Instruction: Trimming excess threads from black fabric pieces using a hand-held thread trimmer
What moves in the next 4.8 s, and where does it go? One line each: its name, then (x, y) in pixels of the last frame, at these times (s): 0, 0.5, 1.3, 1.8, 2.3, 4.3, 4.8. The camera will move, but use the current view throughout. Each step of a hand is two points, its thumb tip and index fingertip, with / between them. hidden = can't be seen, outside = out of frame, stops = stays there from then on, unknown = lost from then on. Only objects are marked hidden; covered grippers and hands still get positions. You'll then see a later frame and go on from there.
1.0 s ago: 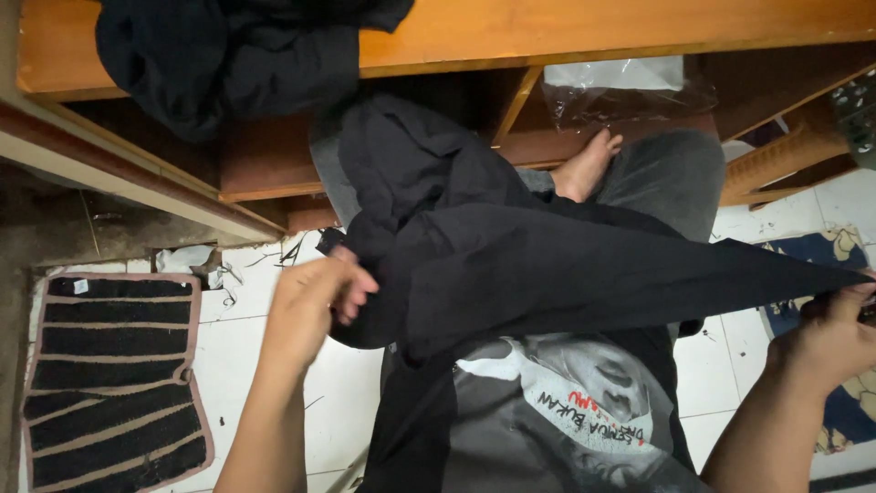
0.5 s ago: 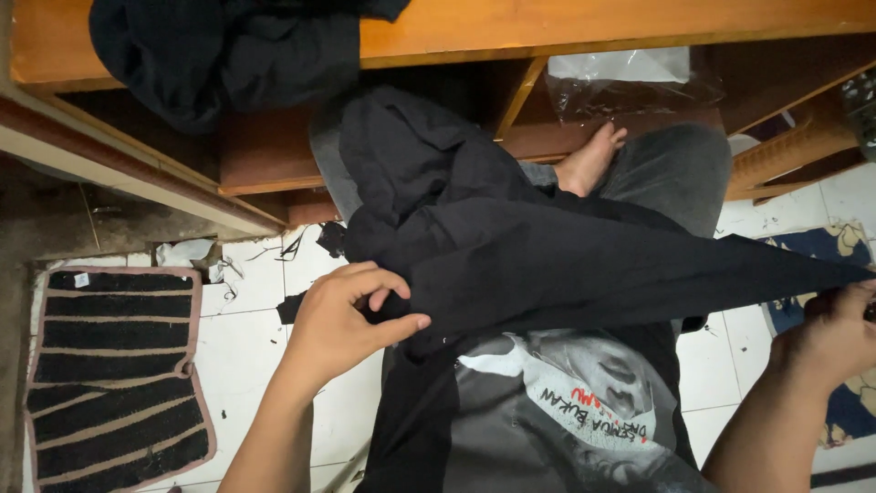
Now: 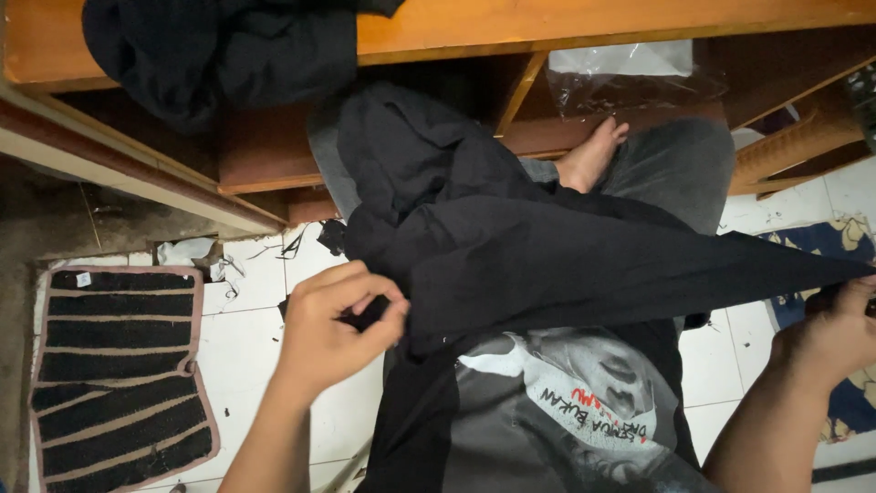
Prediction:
black fabric garment: (486, 240) (508, 247) (580, 243) (581, 244) (576, 241) (535, 247) (531, 220)
black thread trimmer: hidden hidden (706, 308) (665, 305) (694, 276) (867, 310) (869, 255)
left hand: (400, 302)/(400, 307) (473, 290)/(433, 341) (584, 365)/(584, 313) (593, 352)/(588, 294) (551, 330)/(546, 267) (286, 237)/(197, 168) (579, 240)/(586, 223)
right hand: (868, 273)/(859, 265) outside (623, 302)/(631, 325) (565, 341)/(606, 316) (638, 263)/(612, 288) (846, 261)/(815, 267) (824, 216)/(823, 192)

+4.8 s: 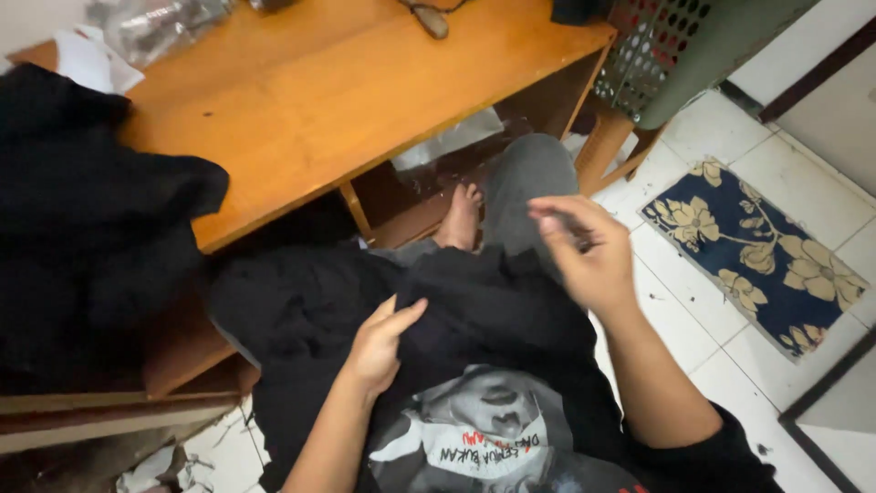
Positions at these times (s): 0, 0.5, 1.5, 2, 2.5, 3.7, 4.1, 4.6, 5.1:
black fabric garment: (383, 304) (384, 309) (365, 313) (357, 310) (339, 316) (357, 310) (353, 312) (348, 312) (355, 319)
black thread trimmer: (578, 234) (519, 281) (567, 263) (564, 271) (498, 370) (485, 389) (508, 358) (527, 341) (511, 323)
left hand: (426, 303)/(431, 286) (401, 380)/(407, 357) (382, 389)/(411, 327) (366, 409)/(413, 369) (359, 405)/(422, 356) (311, 364)/(363, 394) (304, 363)/(354, 392) (448, 377)/(448, 339) (460, 367)/(470, 370)
right hand: (540, 221)/(528, 208) (492, 299)/(481, 289) (539, 269)/(533, 276) (533, 275)/(521, 269) (442, 359)/(439, 348) (432, 365)/(423, 368) (477, 345)/(470, 351) (485, 329)/(481, 339) (472, 326)/(476, 296)

